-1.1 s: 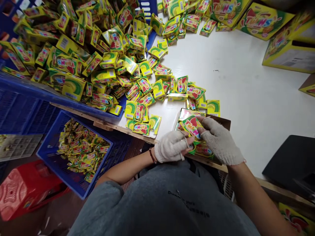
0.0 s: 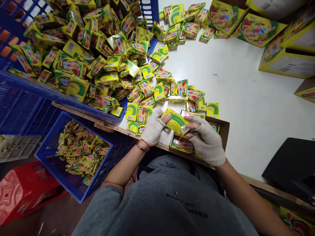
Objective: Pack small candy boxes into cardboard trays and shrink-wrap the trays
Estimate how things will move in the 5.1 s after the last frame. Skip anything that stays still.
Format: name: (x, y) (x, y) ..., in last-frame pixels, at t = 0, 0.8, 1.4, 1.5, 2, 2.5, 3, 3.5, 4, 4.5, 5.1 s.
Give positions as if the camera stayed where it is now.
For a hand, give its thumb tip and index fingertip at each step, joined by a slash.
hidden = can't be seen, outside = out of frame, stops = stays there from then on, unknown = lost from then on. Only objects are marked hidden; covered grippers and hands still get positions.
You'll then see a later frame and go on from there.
yellow-green candy box: (176, 122) (181, 121) (184, 123) (183, 125) (186, 145) (185, 143) (190, 146) stops
yellow-green candy box: (213, 110) (213, 110) (213, 110) (213, 110) (213, 110) (213, 110) (213, 110) (213, 110) (213, 110) (222, 100) (238, 113)
left hand: (175, 113)/(167, 118) (183, 117)/(175, 112) (188, 119)/(182, 118) (185, 118)/(181, 122) (184, 147)/(178, 128) (183, 140)/(178, 125) (182, 137)/(178, 120) (183, 139)/(189, 128) (200, 119)/(204, 111) (208, 116)/(208, 109) (221, 119)/(216, 112)
right hand: (187, 134)/(182, 130) (195, 132)/(185, 126) (190, 128)/(185, 119) (194, 128)/(187, 117) (193, 140)/(195, 139) (190, 141)/(205, 126) (190, 130)/(202, 117) (206, 112)/(205, 103) (224, 104)/(226, 95) (210, 106)/(216, 96) (237, 122)/(236, 115)

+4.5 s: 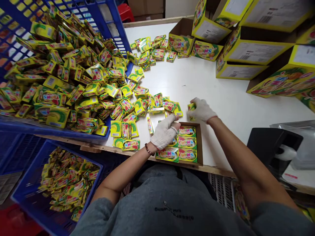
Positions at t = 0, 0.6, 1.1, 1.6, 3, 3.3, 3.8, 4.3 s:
yellow-green candy box: (191, 108) (194, 119) (192, 152) (187, 155) (189, 157) stops
yellow-green candy box: (158, 100) (158, 100) (158, 100) (158, 100) (188, 136) (192, 140) (186, 142) (187, 141)
yellow-green candy box: (157, 110) (157, 110) (157, 110) (157, 110) hidden hidden (168, 103) (178, 116)
left hand: (180, 124)/(181, 118) (190, 125)/(186, 120) (178, 143)/(178, 129) (177, 145)/(177, 131) (167, 115)/(168, 113) (155, 113)/(158, 109) (165, 108)/(162, 104) (175, 119)/(174, 109)
right hand: (186, 113)/(190, 104) (201, 126)/(202, 119) (197, 148)/(195, 150) (193, 156)/(186, 150) (196, 131)/(195, 134) (199, 135)/(196, 137) (189, 139)/(187, 141) (190, 121)/(185, 121)

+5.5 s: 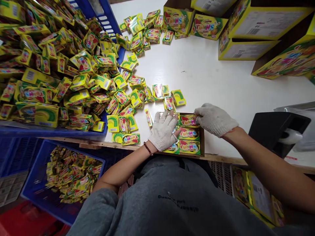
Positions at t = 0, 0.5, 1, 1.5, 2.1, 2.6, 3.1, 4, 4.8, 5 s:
yellow-green candy box: (158, 92) (156, 90) (168, 85) (176, 113) (186, 145) (189, 146) stops
yellow-green candy box: (178, 98) (178, 98) (178, 98) (178, 98) (184, 100) (182, 100) (202, 112) (186, 132) (189, 133) (189, 133)
yellow-green candy box: (169, 104) (169, 104) (169, 104) (169, 104) (169, 104) (169, 104) (169, 104) hidden (194, 103) (195, 109)
left hand: (179, 131)/(178, 118) (164, 101)/(164, 95) (168, 98)/(168, 76) (165, 106)/(166, 102) (182, 104)/(184, 93) (180, 88)/(190, 94) (196, 104)/(200, 115) unknown
right hand: (196, 117)/(194, 119) (192, 124)/(189, 125) (187, 116)/(183, 108) unknown

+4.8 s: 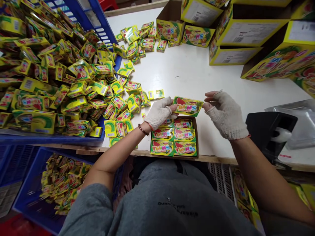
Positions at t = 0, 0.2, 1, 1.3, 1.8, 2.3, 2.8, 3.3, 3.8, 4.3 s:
yellow-green candy box: (188, 106) (189, 112) (183, 122) (183, 122) (185, 123) (190, 121) (191, 122) (185, 123) stops
yellow-green candy box: (156, 94) (156, 94) (156, 94) (156, 94) (156, 94) (156, 94) (156, 94) (156, 94) (160, 93) (194, 137)
left hand: (179, 106)/(177, 109) (176, 109)/(178, 109) (172, 116)/(177, 115) (172, 117)/(177, 115) (179, 123)/(178, 121) (184, 124)/(187, 124) (187, 128)/(188, 128) (187, 139)/(189, 134) (160, 98)/(162, 87) (168, 127)/(163, 113)
right hand: (200, 104)/(201, 98) (198, 112)/(196, 108) (188, 125)/(186, 112) (189, 129)/(187, 112) (190, 127)/(189, 116) (192, 125)/(191, 118) (193, 125)/(190, 114) (194, 126)/(190, 117) (197, 124)/(197, 116) (193, 132)/(191, 132)

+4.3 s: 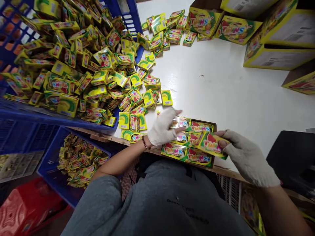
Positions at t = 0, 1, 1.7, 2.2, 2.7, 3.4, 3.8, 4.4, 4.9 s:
yellow-green candy box: (213, 144) (199, 158) (199, 158) (199, 158) (199, 158) (199, 158) (199, 158) hidden hidden
yellow-green candy box: (158, 113) (201, 133) (197, 141) (201, 141) stops
yellow-green candy box: (156, 97) (156, 97) (151, 93) (211, 112) (200, 127) hidden hidden (203, 126) (203, 126)
yellow-green candy box: hidden hidden hidden (153, 100) (153, 100) (199, 130) (207, 134) (199, 158) (197, 158)
yellow-green candy box: (142, 123) (142, 123) (142, 123) (142, 123) (142, 123) (142, 123) (142, 123) (141, 123) (161, 117)
left hand: (186, 129)/(182, 112) (205, 138)/(195, 126) (150, 89)/(149, 88) (199, 129)/(196, 122) (172, 116)/(175, 109) (195, 134)/(202, 112) (198, 132)/(191, 127) (143, 127)/(137, 121) (156, 124)/(154, 118)
right hand: (212, 139)/(209, 138) (210, 134)/(204, 127) (200, 134)/(197, 130) (216, 113)/(208, 105) (201, 124)/(195, 122) (197, 127)/(198, 113) (216, 132)/(213, 121) (205, 153)/(202, 149) (201, 153)/(196, 147)

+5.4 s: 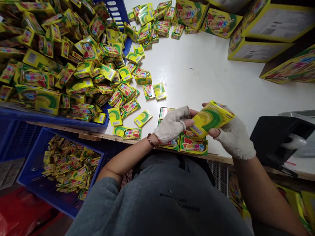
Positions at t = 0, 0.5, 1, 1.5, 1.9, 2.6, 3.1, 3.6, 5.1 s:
yellow-green candy box: (183, 112) (217, 113) (175, 98) stops
clear plastic wrap sleeve: hidden hidden hidden hidden hidden outside outside outside (179, 132)
left hand: (197, 124)/(199, 120) (184, 141)/(186, 130) (174, 113)/(170, 92) (177, 149)/(185, 138) (170, 151)/(177, 146) (175, 135)/(181, 127) (175, 134)/(180, 126) (180, 140)/(187, 130) (168, 106)/(164, 111)

